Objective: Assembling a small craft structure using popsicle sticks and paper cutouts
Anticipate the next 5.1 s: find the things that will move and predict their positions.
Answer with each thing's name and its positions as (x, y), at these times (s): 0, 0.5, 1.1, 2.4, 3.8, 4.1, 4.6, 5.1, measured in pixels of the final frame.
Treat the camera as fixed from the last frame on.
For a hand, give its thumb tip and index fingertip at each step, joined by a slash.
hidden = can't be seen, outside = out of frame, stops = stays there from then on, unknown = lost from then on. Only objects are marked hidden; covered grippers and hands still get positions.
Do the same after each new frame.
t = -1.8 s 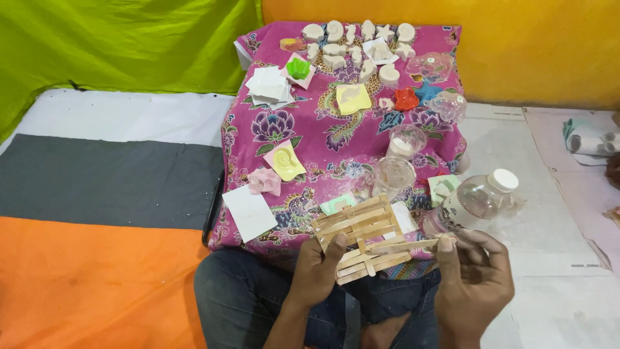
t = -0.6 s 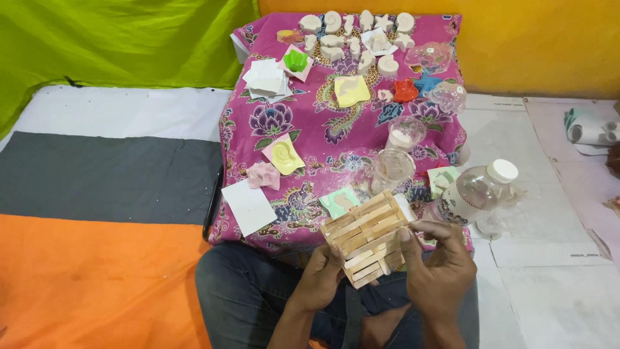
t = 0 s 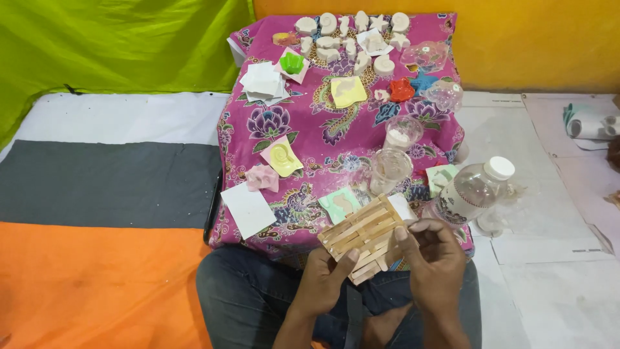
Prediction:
woven popsicle stick panel: (364, 239) (357, 239) (352, 240) (348, 230) (357, 226) (351, 220) (354, 225) (356, 239)
left hand: (356, 251)/(366, 243) (349, 248)/(358, 237) (348, 249)/(353, 243) (344, 236)/(337, 224) (331, 238)/(326, 230) (327, 236)/(321, 231) (327, 239)/(319, 217) (320, 242)/(319, 234)
right hand: (400, 231)/(409, 229) (392, 236)/(393, 229) (385, 240)/(388, 230) (383, 237)/(387, 226) (392, 234)/(397, 226) (381, 242)/(382, 226) (375, 249)/(376, 256) (374, 258)/(375, 259)

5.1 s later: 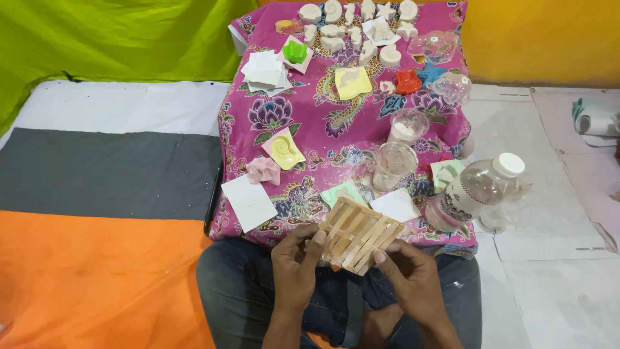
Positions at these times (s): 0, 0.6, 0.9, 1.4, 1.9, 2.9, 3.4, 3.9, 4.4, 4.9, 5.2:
woven popsicle stick panel: (358, 236) (353, 306) (361, 310) (391, 256) (370, 234) (381, 206) (385, 217) (399, 231) (400, 234) (408, 226) (391, 241)
left hand: (322, 238)/(320, 231) (362, 292)/(373, 265) (364, 291)/(379, 261) (297, 266)/(297, 245) (363, 307)/(363, 296) (361, 303)/(362, 289) (327, 211)/(318, 194) (333, 189)/(330, 194) (325, 186)/(324, 192) stops
right hand: (377, 256)/(377, 256) (370, 299)/(390, 303) (372, 308)/(391, 321) (420, 247)/(420, 269) (399, 240)/(401, 245) (397, 219)/(405, 234) (410, 229)/(415, 242) (430, 233)/(436, 254) (429, 243)/(435, 256) (428, 243)/(431, 257) (420, 246)/(424, 259)

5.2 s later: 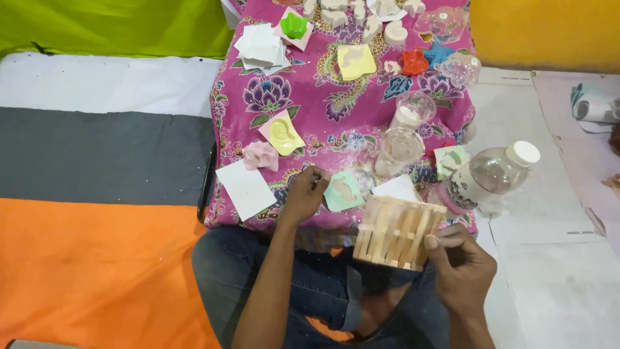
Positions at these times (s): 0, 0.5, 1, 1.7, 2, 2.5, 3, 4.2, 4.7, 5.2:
left hand: (328, 176)/(325, 182) (343, 185)/(328, 177) (342, 186)/(330, 172) (341, 182)/(330, 171) (334, 173)/(330, 170) (340, 185)/(331, 170) (338, 179)/(331, 170) (341, 185)/(331, 168) (344, 190)/(332, 169) (338, 180)/(332, 167)

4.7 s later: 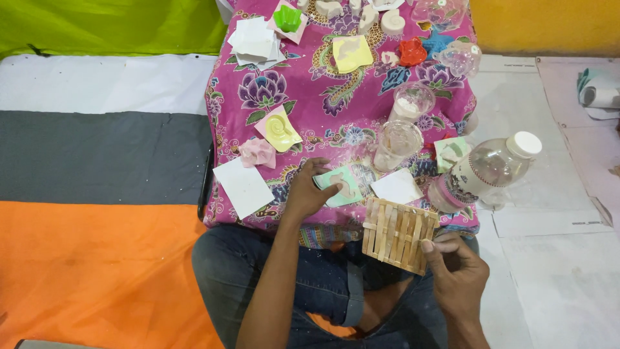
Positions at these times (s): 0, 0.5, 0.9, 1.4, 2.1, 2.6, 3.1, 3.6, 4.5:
left hand: (341, 185)/(329, 164) (334, 175)/(329, 162) (342, 185)/(329, 164) (339, 177)/(330, 162) (344, 186)/(329, 163) (347, 185)/(330, 163) (346, 188)/(329, 162) (345, 183)/(331, 162) (348, 194)/(336, 181)

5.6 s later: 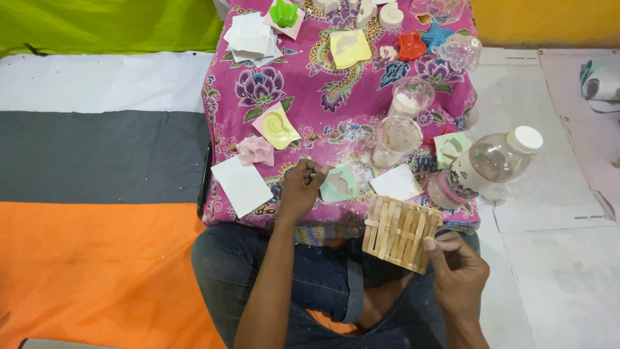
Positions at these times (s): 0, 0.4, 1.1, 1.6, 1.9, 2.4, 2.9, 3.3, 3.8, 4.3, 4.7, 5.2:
woven popsicle stick panel: (401, 233) (399, 234) (397, 232) (395, 232) (396, 232) (394, 234) (389, 238) (387, 215) (381, 231) (363, 227) (395, 256) (373, 231)
left hand: (327, 170)/(321, 175) (324, 169)/(322, 172) (337, 194)/(330, 191) (330, 180)/(323, 183) (325, 172)/(318, 177) (311, 162)/(305, 168) (313, 161)/(307, 171) (319, 166)/(310, 175) (323, 171)/(313, 177) (323, 171)/(313, 178) (324, 172)/(313, 178) (320, 169)/(317, 173)
right hand: (428, 241)/(432, 253) (426, 241)/(430, 253) (425, 237)/(429, 251) (422, 239)/(426, 252) (423, 238)/(427, 250) (422, 240)/(427, 250) (424, 241)/(429, 247) (422, 219)/(429, 236) (415, 224)/(421, 236) (400, 232)/(405, 240) (406, 232)/(415, 248) (410, 232)/(414, 238)

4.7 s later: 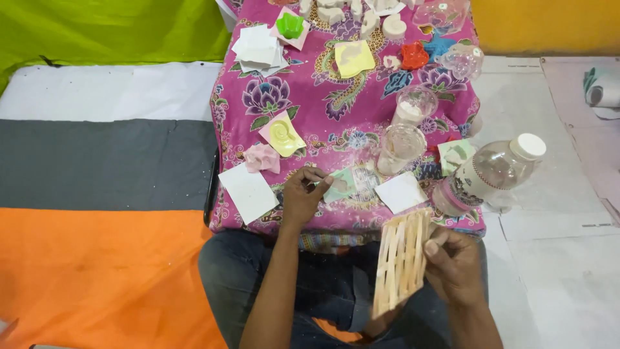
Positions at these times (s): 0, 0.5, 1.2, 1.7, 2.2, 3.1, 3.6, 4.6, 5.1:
woven popsicle stick panel: (401, 262) (379, 237) (385, 240) (391, 231) (390, 222) (423, 213) (427, 233) (418, 276) (415, 235)
mint green mold with plaster: (340, 185) (340, 184) (340, 185) (340, 183) (338, 183) (348, 198) (357, 206) (348, 198) (347, 190)
left hand: (330, 179)/(319, 185) (327, 176)/(323, 180) (326, 174)/(324, 178) (328, 175)/(325, 177) (327, 175)/(324, 179) (347, 209)/(340, 203) (351, 220)/(347, 210) (345, 201)/(337, 197) (344, 199)/(337, 197)
right hand: (412, 239)/(421, 254) (416, 238)/(420, 244) (420, 237)/(424, 245) (431, 232)/(433, 237) (428, 229)/(431, 234) (456, 227)/(458, 234) (465, 246)/(466, 253) (438, 249)/(444, 257) (456, 254)/(459, 266)

